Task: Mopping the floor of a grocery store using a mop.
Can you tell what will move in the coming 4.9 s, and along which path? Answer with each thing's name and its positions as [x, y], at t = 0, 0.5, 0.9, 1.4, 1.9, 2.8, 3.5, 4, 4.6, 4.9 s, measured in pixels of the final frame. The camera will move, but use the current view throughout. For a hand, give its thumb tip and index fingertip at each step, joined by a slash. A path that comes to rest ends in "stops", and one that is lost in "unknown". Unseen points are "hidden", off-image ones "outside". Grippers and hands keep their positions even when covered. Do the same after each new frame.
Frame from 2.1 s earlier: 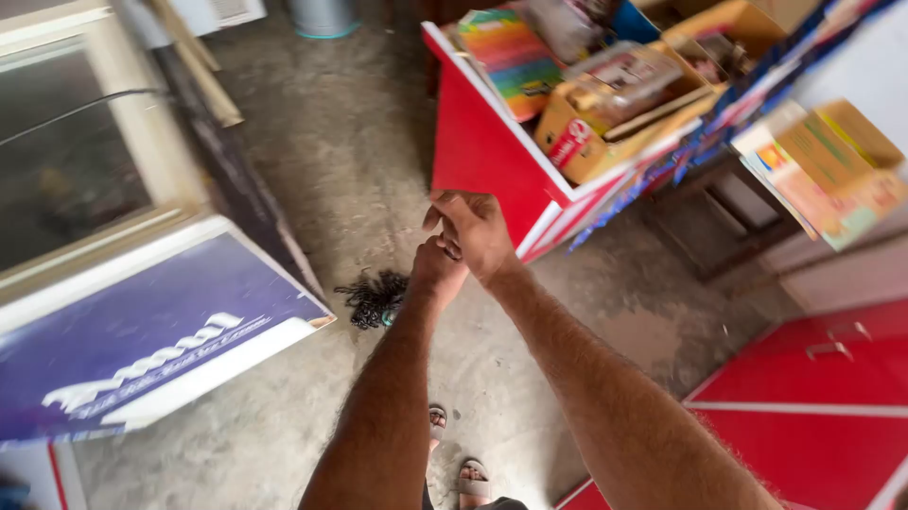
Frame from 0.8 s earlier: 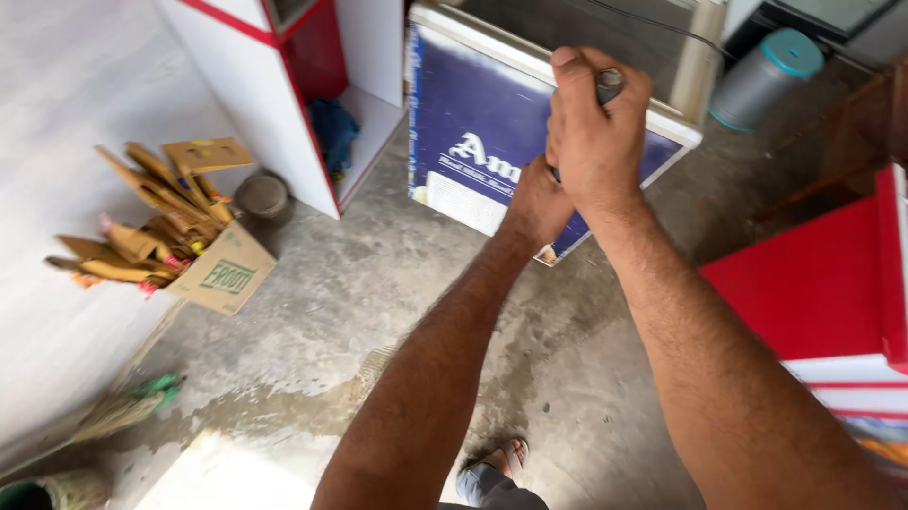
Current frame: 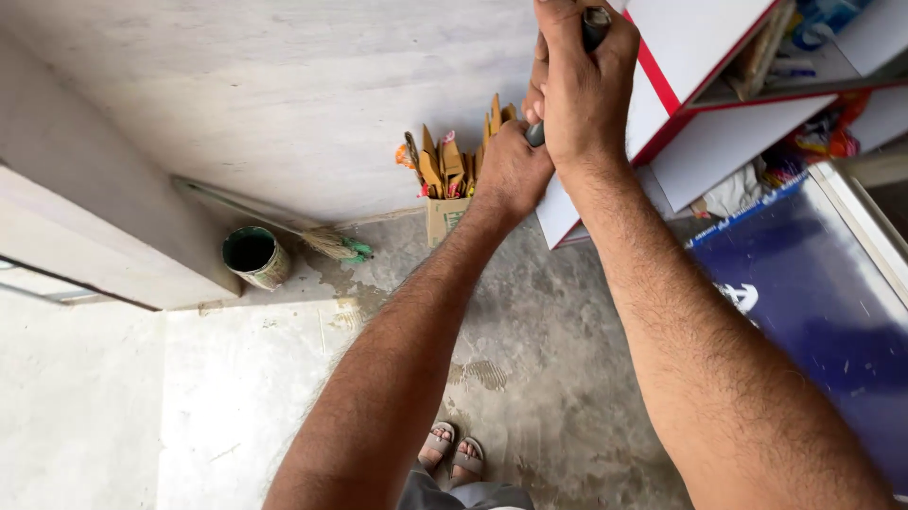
string mop with metal handle: [535, 135] outside outside outside [49, 90] [106, 126] [88, 107] [136, 159] [128, 153] [113, 127]
left hand: [573, 134]/[550, 154] outside/[298, 15] outside outside outside/[87, 16] [130, 78]/[129, 80] [127, 78]/[125, 82] [169, 133]/[161, 123] [168, 126]/[165, 126] [175, 132]/[166, 136]

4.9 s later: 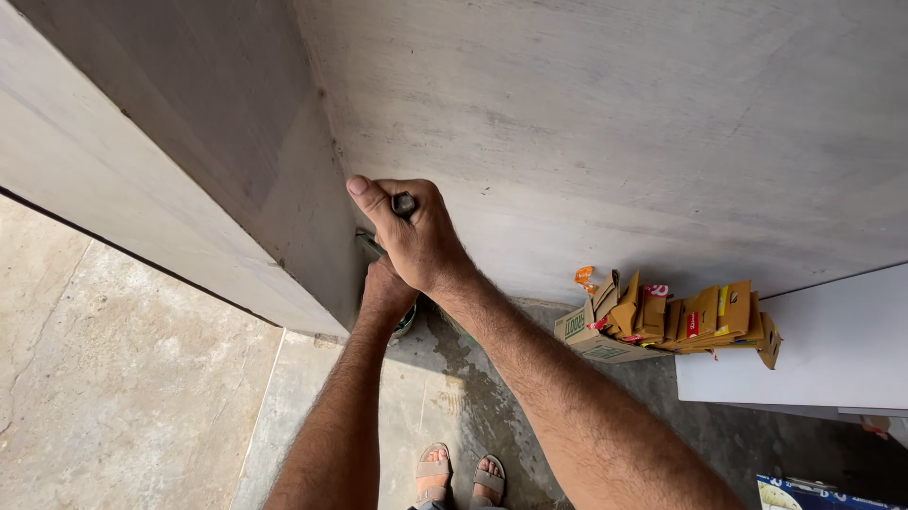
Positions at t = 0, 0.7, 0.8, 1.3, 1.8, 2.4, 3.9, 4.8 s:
string mop with metal handle: [402, 290] [417, 245] [415, 268] [431, 301] [426, 320] [581, 438] outside outside
left hand: [427, 269]/[410, 261] [433, 225]/[422, 254] [427, 245]/[420, 265] [445, 271]/[432, 283] [439, 291]/[432, 308] [565, 350]/[530, 389] outside outside
right hand: [356, 184]/[390, 234] outside/[403, 128] [372, 77]/[402, 183] [408, 150]/[429, 250] [393, 185]/[406, 269] outside/[806, 493] outside outside

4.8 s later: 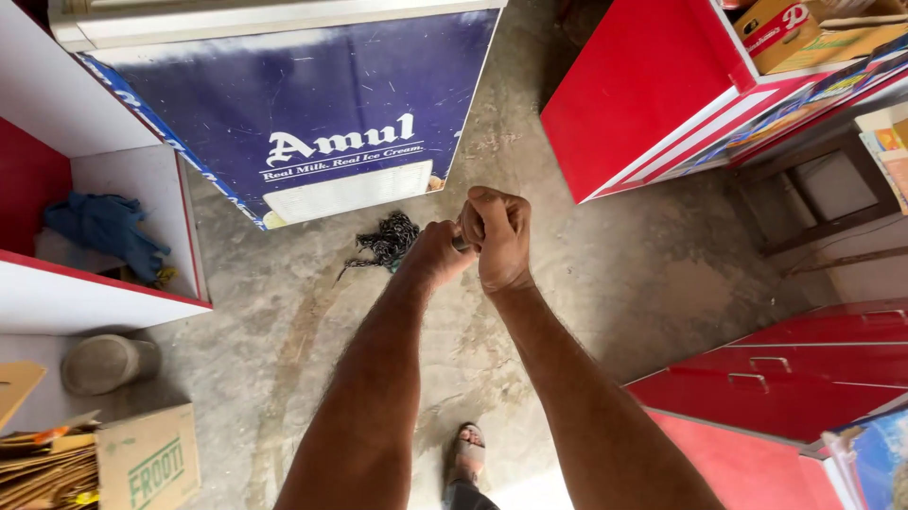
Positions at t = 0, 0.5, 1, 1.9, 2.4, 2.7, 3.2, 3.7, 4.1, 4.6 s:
string mop with metal handle: [418, 245] [338, 241] [445, 222] [381, 233] [440, 251] [346, 298] [443, 367] [472, 402] [270, 353] [134, 214]
left hand: [479, 248]/[465, 257] [382, 257]/[374, 258] [480, 242]/[472, 249] [441, 239]/[440, 254] [496, 263]/[497, 263] [405, 294]/[399, 297] [490, 342]/[491, 340] [515, 387]/[509, 386] [335, 340]/[333, 337] [208, 233]/[194, 235]
right hand: [484, 188]/[486, 227] [416, 198]/[421, 236] [474, 205]/[473, 238] [472, 195]/[470, 235] [535, 199]/[537, 236] [450, 227]/[451, 254] [556, 372]/[563, 410] [620, 422]/[616, 459] [329, 397]/[334, 425] [136, 244]/[145, 261]

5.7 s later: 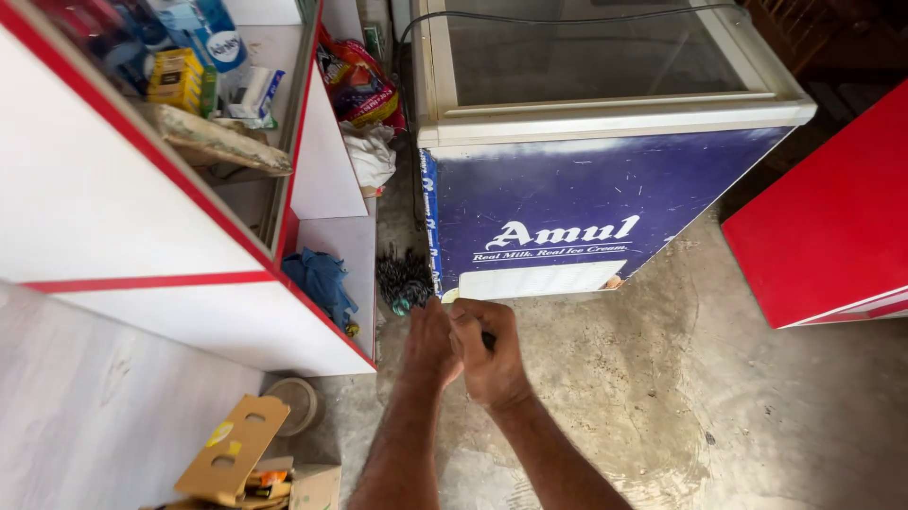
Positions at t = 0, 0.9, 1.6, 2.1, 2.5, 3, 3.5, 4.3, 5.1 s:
string mop with metal handle: [420, 312] outside [399, 308] [388, 205] [376, 179] [386, 244] [458, 427] [733, 485] [543, 452]
left hand: [469, 327]/[463, 317] outside [445, 325]/[437, 328] [415, 222]/[410, 220] [404, 199]/[402, 201] [415, 283]/[411, 275] [482, 444]/[473, 439] outside [617, 467]/[582, 476]
right hand: [456, 307]/[470, 348] outside [420, 326]/[426, 358] [367, 226]/[375, 242] [358, 182]/[357, 186] [372, 277]/[381, 299] [452, 487]/outside outside [719, 488]/outside

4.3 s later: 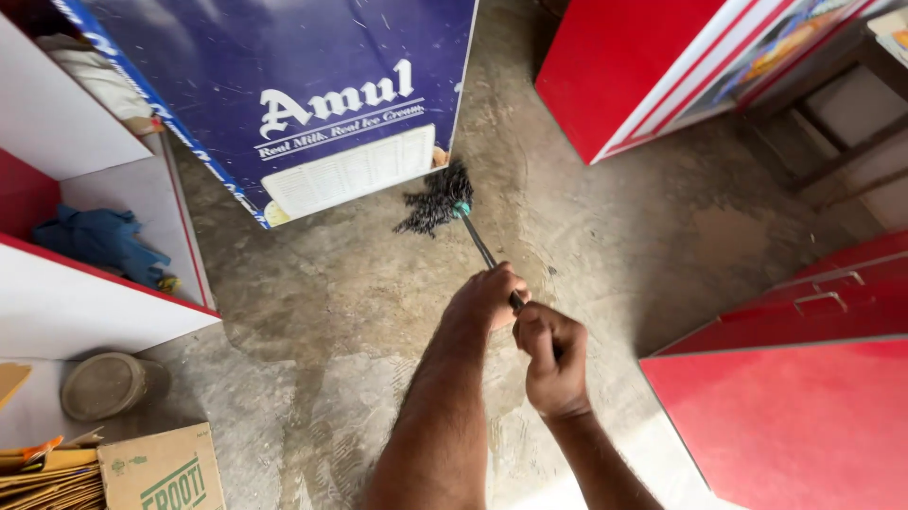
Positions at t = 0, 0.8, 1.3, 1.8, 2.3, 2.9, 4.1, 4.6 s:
string mop with metal handle: [487, 255] [304, 286] [454, 220] [546, 165] [604, 120] [681, 52] outside [714, 81]
left hand: [530, 301]/[521, 307] [404, 285]/[381, 308] [537, 228]/[526, 250] [601, 183]/[595, 192] [611, 145]/[597, 164] [694, 86]/[685, 104] [689, 51]/[675, 60] [714, 121]/[700, 128]
right hand: [533, 312]/[534, 349] [433, 239]/[432, 281] [605, 152]/[600, 204] [710, 67]/[707, 112] outside/[735, 41] outside outside outside/[892, 5]

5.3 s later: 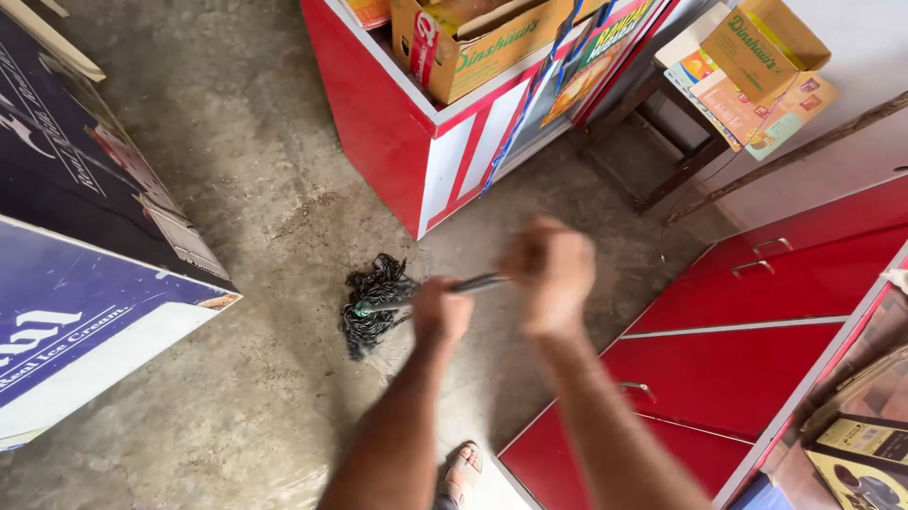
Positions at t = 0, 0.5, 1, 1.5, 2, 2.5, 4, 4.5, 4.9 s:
string mop with metal handle: [418, 296] [463, 267] [469, 259] [524, 199] [513, 210] [599, 152] [701, 75] [691, 88] [748, 110]
left hand: [459, 286]/[463, 293] [515, 263]/[502, 280] [500, 262]/[493, 273] [539, 240]/[531, 224] [547, 243]/[533, 239] [598, 169]/[588, 181] [689, 121]/[665, 128] [668, 122]/[654, 133] [740, 165]/[723, 171]
right hand: [551, 226]/[530, 265] [492, 232]/[492, 270] [593, 179]/[580, 219] [580, 203]/[564, 221] [656, 159]/[644, 195] [726, 61]/[708, 79] [797, 9]/[774, 42] outside/[809, 26] outside/[865, 74]

